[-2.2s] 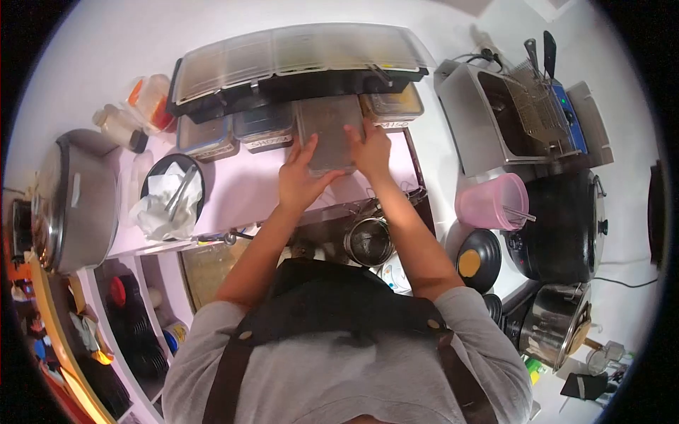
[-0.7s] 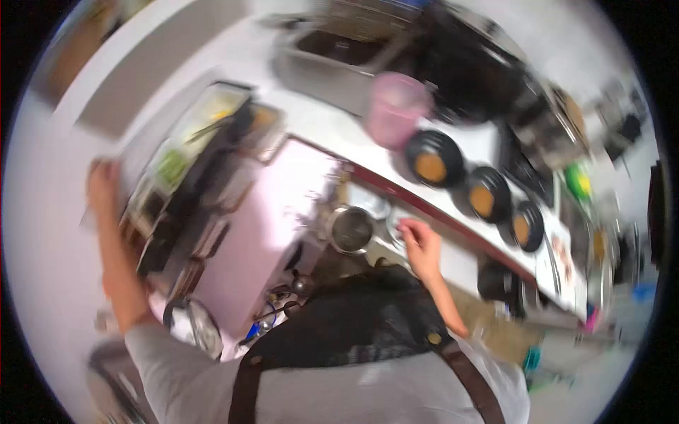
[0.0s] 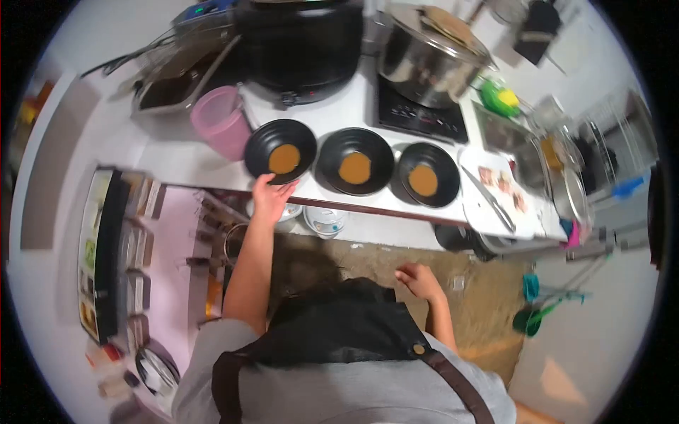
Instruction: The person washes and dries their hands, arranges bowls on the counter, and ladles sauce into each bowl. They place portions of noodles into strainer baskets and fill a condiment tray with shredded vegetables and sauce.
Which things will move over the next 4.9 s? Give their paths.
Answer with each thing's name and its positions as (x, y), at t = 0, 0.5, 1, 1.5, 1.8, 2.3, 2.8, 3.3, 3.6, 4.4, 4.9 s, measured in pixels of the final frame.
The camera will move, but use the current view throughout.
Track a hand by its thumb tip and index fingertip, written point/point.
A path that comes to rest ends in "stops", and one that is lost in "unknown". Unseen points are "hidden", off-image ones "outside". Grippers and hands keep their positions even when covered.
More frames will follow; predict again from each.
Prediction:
black ramen bowl: (280, 152) (195, 269) (148, 365) (136, 360) (134, 357) (131, 354) (128, 353) (128, 349) (128, 349) (127, 349) (132, 343)
metal spoon: hidden hidden (90, 321) (81, 328) (85, 320) (87, 330) (86, 318) (87, 306) (88, 307) (111, 332) (81, 319)
left hand: (269, 173)/(282, 170) (193, 304)/(189, 286) (164, 391)/(158, 377) (150, 383)/(143, 370) (148, 381)/(143, 368) (145, 378)/(142, 364) (141, 374)/(135, 362) (142, 371)/(136, 358) (141, 371)/(136, 358) (141, 370)/(140, 359) (141, 367)/(139, 354)
right hand: (395, 274)/(398, 271) (250, 224)/(254, 223) (95, 316)/(92, 313) (78, 323)/(77, 325) (84, 316)/(83, 320) (82, 319)/(82, 323) (80, 306)/(79, 309) (83, 288)/(82, 290) (84, 288)/(82, 290) (107, 312)/(107, 310) (85, 317)/(81, 309)

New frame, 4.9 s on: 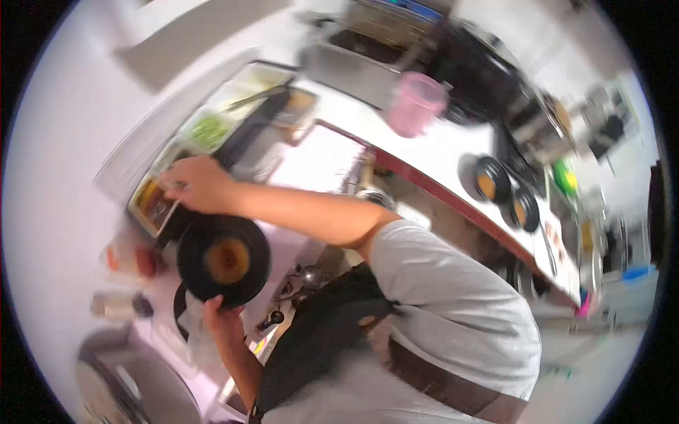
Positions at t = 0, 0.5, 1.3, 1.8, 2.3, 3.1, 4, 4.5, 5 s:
black ramen bowl: (224, 259) (425, 178) (450, 148) stops
black ramen bowl: (491, 180) (491, 180) (481, 217) (262, 265) (201, 286) (196, 271) (201, 262) (208, 261) (412, 216)
metal spoon: (164, 191) hidden hidden (157, 213) (142, 202) (163, 190) (203, 238) (165, 197) hidden
left hand: (218, 295)/(214, 278) (403, 202)/(407, 194) (427, 157)/(429, 168) (247, 299)/(250, 273) (190, 320)/(195, 294) (183, 301)/(192, 275) (177, 304)/(186, 266) (182, 303)/(187, 271) (355, 219)/(373, 208)
right hand: (176, 192)/(174, 179) (507, 200)/(508, 208) (503, 233)/(494, 225) (252, 174)/(250, 175) (151, 182)/(151, 180) (175, 164)/(180, 164) (249, 219)/(236, 218) (176, 190)/(182, 190) (532, 181)/(549, 188)

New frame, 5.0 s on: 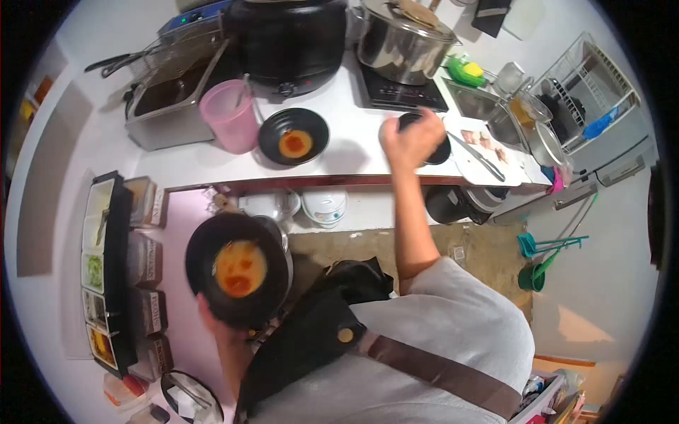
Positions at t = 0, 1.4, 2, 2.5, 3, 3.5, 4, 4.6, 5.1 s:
clear condiment tray lid: (74, 265) (74, 265) (74, 265) (74, 265) (74, 265) (74, 265) (74, 265) (75, 267) (97, 270)
black ramen bowl: (238, 269) (360, 131) stops
black ramen bowl: (426, 141) (216, 307) (161, 401) (152, 400) (146, 390) (143, 387) (141, 383) (151, 395) (156, 388)
metal spoon: hidden (98, 366) (101, 354) (102, 348) (100, 334) (123, 375) (124, 351) (103, 356) hidden
left hand: (198, 297)/(213, 272) (200, 339)/(200, 308) (179, 419)/(170, 399) (169, 414)/(161, 399) (161, 404)/(154, 389) (157, 403)/(151, 385) (158, 401)/(149, 382) (172, 421)/(160, 403) (172, 415)/(163, 397)
right hand: (388, 119)/(417, 113) (236, 256)/(231, 251) (94, 335)/(93, 336) (97, 333)/(97, 331) (93, 311)/(97, 313) (122, 348)/(117, 356) (120, 329)/(122, 330) (60, 270)/(57, 268) (86, 284)/(83, 284)

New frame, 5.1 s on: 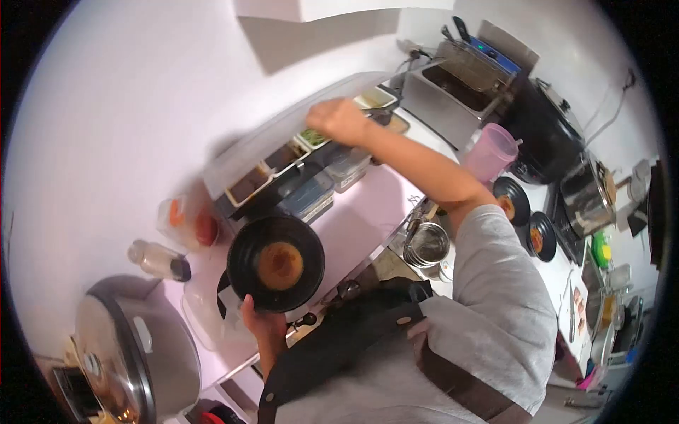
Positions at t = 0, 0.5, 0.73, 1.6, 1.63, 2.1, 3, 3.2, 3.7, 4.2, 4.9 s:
clear condiment tray lid: (295, 127) (331, 131) (323, 132) (323, 132) (323, 132) (323, 132) (323, 132) (323, 132) (323, 132) hidden hidden
black ramen bowl: (276, 263) (375, 260) (490, 256) (573, 275) (572, 274) (565, 268) (565, 268) (565, 268) (565, 268) (565, 268) hidden
bunch of metal noodle strainers: (426, 243) (426, 243) (426, 243) (426, 243) (426, 243) (426, 243) (389, 284) (387, 294) (427, 324) (400, 373) (319, 408)
left hand: (246, 297)/(252, 273) (322, 282)/(328, 260) (449, 262)/(455, 257) (557, 275)/(551, 269) (557, 274)/(549, 268) (442, 245)/(429, 248) (417, 292)/(407, 289) (425, 292)/(417, 295) (455, 327)/(442, 320) (417, 390)/(409, 393) outside
right hand: (317, 125)/(315, 122) (442, 169)/(453, 177) (536, 260)/(542, 260) (566, 323)/(567, 323) (568, 319)/(569, 319) (526, 274)/(525, 265) (457, 194)/(461, 189) (482, 224)/(484, 209) (456, 332)/(448, 325) (433, 201)/(438, 194) outside

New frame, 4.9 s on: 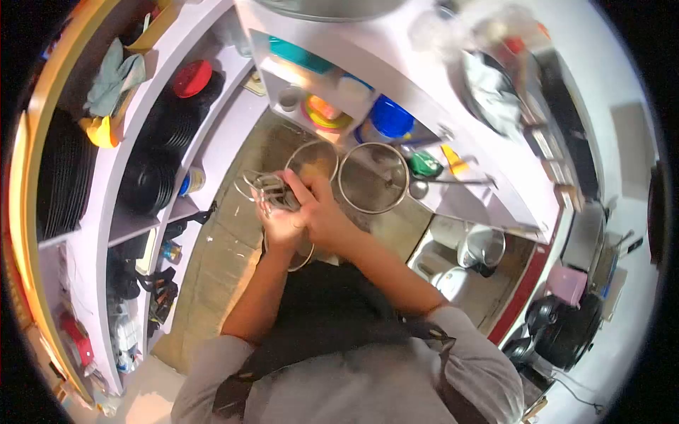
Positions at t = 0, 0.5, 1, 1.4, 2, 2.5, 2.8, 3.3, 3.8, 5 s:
bunch of metal noodle strainers: (324, 191) (247, 157) (252, 164) (249, 164) (260, 165) (266, 159) (260, 157) (261, 162) (255, 145) (266, 115)
teal container lid: (300, 55) (290, 49) (301, 32) hidden hidden hidden hidden outside hidden hidden
left hand: (313, 208)/(277, 177) (231, 144)/(229, 144) (232, 150)/(228, 152) (233, 149)/(228, 152) (247, 146)/(243, 147) (252, 140)/(248, 140) (249, 138)/(245, 138) (247, 149)/(242, 150) (240, 132)/(234, 134) (256, 102)/(252, 99)
right hand: (298, 210)/(292, 172) (291, 68)/(292, 59) (312, 44)/(311, 35) (332, 34)/(331, 27) (333, 33)/(335, 26) (331, 33)/(333, 27) (340, 26)/(343, 20) (385, 14)/(389, 8) (286, 49)/(287, 47) (300, 25)/(304, 21)

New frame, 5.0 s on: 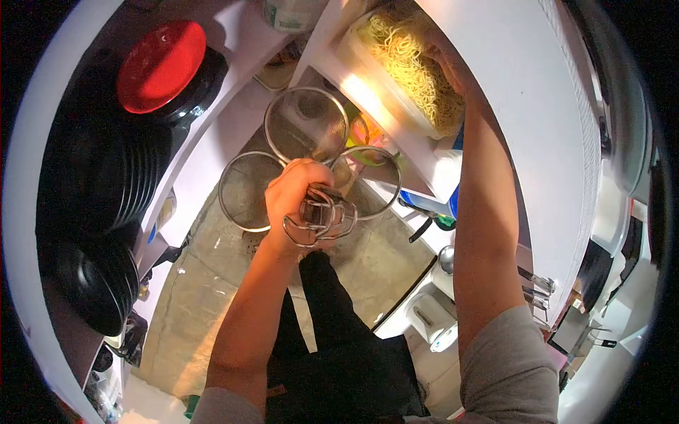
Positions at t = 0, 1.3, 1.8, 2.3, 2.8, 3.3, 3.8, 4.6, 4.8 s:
bunch of metal noodle strainers: (308, 170) (329, 158) (315, 160) (321, 160) (314, 162) (317, 170) (344, 183) (227, 250) (229, 228)
portion of yellow noodles: (403, 48) (313, 126) (299, 129) (306, 129) hidden hidden hidden (223, 221) (221, 201)
portion of yellow noodles: hidden (394, 53) (439, 90) (368, 143) (365, 144) hidden hidden (270, 240) (263, 218)
portion of yellow noodles: hidden hidden hidden (418, 86) (423, 75) (436, 101) (290, 158) (198, 260) (203, 234)
left hand: (334, 197)/(322, 182) (358, 195)/(346, 178) (321, 155)/(311, 148) (323, 153)/(309, 145) (300, 154)/(287, 143) (347, 240)/(370, 207) (369, 267)/(398, 242) (246, 289)/(235, 275) (240, 261)/(228, 255)
right hand: (441, 22)/(434, 13) (403, 54)/(405, 34) (444, 114)/(443, 96) (420, 97)/(416, 72) (417, 89)/(414, 64) (436, 105)/(430, 97) (357, 134)/(351, 124) (466, 45)/(487, 36) (489, 34)/(512, 27)

